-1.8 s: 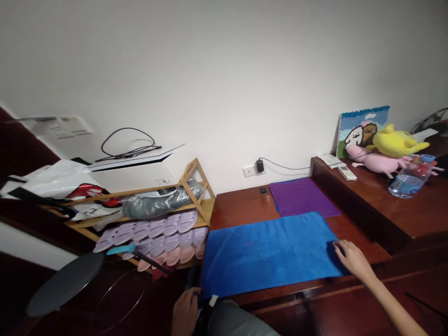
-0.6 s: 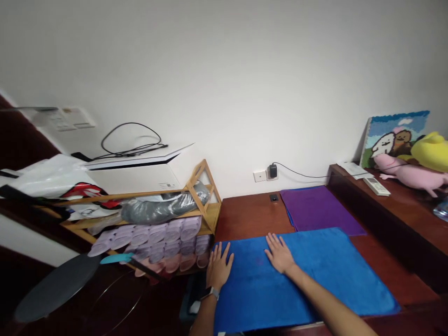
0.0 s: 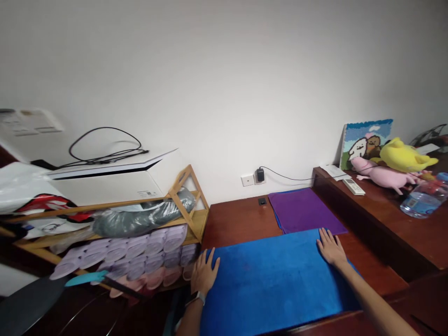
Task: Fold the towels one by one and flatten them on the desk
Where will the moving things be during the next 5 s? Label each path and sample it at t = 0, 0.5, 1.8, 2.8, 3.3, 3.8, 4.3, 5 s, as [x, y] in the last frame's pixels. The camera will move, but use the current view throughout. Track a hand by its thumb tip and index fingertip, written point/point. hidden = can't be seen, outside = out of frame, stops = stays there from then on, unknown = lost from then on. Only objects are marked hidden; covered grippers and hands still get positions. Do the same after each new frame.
left hand: [216, 258]/[212, 248] [216, 259]/[211, 249] [215, 259]/[210, 249] [225, 260]/[222, 248] [226, 266]/[225, 253] [239, 295]/[240, 277] [228, 297]/[227, 278] [212, 313]/[211, 292]
right hand: [317, 239]/[318, 229] [269, 252]/[269, 238] [302, 242]/[302, 231] [274, 253]/[273, 238] [313, 241]/[314, 230] [260, 288]/[257, 268] [350, 276]/[350, 260] [255, 288]/[254, 268]

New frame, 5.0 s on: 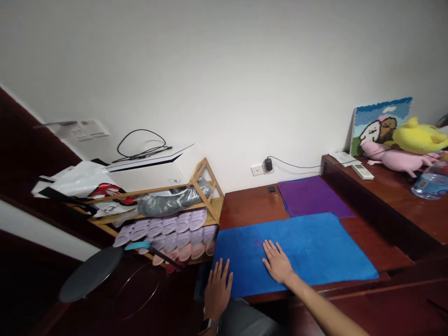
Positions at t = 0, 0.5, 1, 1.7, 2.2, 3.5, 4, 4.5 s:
blue towel: [290, 254] [290, 254] [290, 254] [290, 254] [290, 254] [290, 254] [279, 248] [268, 264]
left hand: [230, 275]/[228, 260] [230, 275]/[229, 260] [227, 276]/[228, 260] [239, 239]/[239, 229] [237, 236]/[234, 227] [372, 276]/[369, 268] [350, 264]/[358, 258] [301, 267]/[306, 263]
right hand: [264, 258]/[263, 244] [330, 241]/[329, 227] [270, 238]/[269, 226] [286, 233]/[285, 221] [266, 240]/[265, 227] [334, 217]/[329, 211] [337, 216]/[332, 213] [290, 199]/[288, 198]

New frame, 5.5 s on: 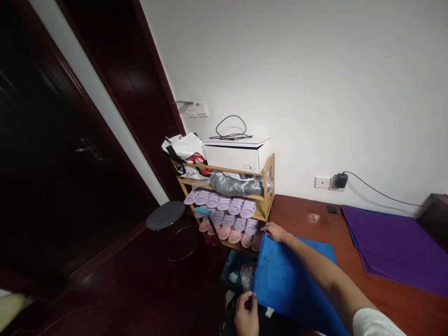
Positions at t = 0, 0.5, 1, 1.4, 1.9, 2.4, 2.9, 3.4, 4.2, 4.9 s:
blue towel: [293, 283] [296, 283] [309, 274] [350, 263] [383, 278] outside [324, 277] [314, 278] [317, 275] [317, 275]
left hand: [252, 291]/[252, 293] [254, 296]/[253, 298] [260, 267]/[257, 266] [284, 242]/[283, 244] [309, 247]/[306, 244] [376, 283]/[372, 284] [279, 266]/[279, 267] [267, 283]/[269, 287] [343, 260]/[342, 249] [285, 239]/[282, 228]
right hand: [267, 233]/[261, 232] [270, 231]/[269, 231] [317, 216]/[316, 221] [389, 216]/[374, 219] outside/[417, 233] outside [310, 216]/[304, 212] [341, 266]/[340, 253] [342, 259]/[344, 247] [338, 253]/[339, 241]

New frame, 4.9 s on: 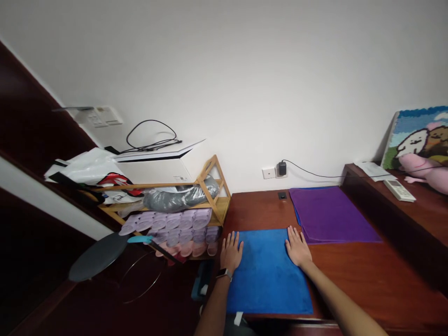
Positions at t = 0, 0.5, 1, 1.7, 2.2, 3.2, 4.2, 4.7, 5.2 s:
left hand: [240, 242]/[238, 232] [282, 244]/[281, 231] [241, 242]/[239, 231] [272, 243]/[268, 231] [239, 242]/[235, 232] [241, 243]/[238, 232] [243, 256]/[240, 243] [242, 257]/[239, 243] [292, 269]/[291, 252]
right hand: [286, 240]/[288, 227] [287, 240]/[288, 228] [286, 239]/[288, 228] [286, 240]/[287, 228] [285, 239]/[286, 228] [285, 239]/[287, 227] [286, 239]/[288, 227] [291, 272]/[293, 255] [292, 273]/[292, 255]

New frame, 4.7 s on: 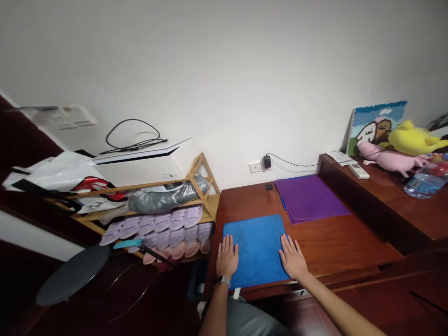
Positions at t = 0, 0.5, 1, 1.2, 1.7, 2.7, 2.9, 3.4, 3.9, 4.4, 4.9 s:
left hand: [236, 245]/[232, 234] [281, 247]/[279, 233] [233, 266]/[229, 253] [235, 266]/[230, 252] [275, 254]/[273, 239] [231, 261]/[223, 250] [232, 259]/[227, 246] [266, 228]/[263, 219] [232, 233]/[230, 224] [274, 231]/[272, 220] [229, 238]/[228, 229]
right hand: [280, 249]/[281, 236] [282, 251]/[281, 237] [281, 251]/[281, 237] [283, 255]/[283, 240] [282, 257]/[283, 243] [273, 226]/[276, 216] stops

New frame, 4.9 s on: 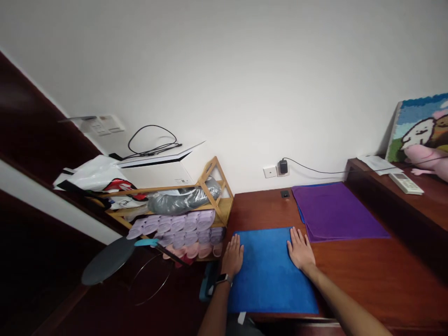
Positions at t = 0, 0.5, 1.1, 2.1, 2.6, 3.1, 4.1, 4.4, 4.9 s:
blue towel: [270, 271] [270, 271] [270, 271] [270, 271] [267, 272] [281, 287] [332, 178] [331, 196] [331, 196]
left hand: [240, 246]/[239, 235] [288, 245]/[286, 232] [243, 245]/[239, 235] [229, 275]/[230, 261] [225, 323]/[235, 300] [229, 324]/[231, 315] [302, 189]/[304, 186] [305, 248]/[312, 247] [273, 257]/[275, 249]
right hand: [289, 241]/[291, 229] [289, 242]/[290, 229] [289, 241]/[291, 228] [290, 241]/[293, 229] [310, 321]/[298, 300] [343, 316]/[325, 305] [387, 178]/[377, 174] [377, 230]/[368, 224] [315, 217]/[311, 214]

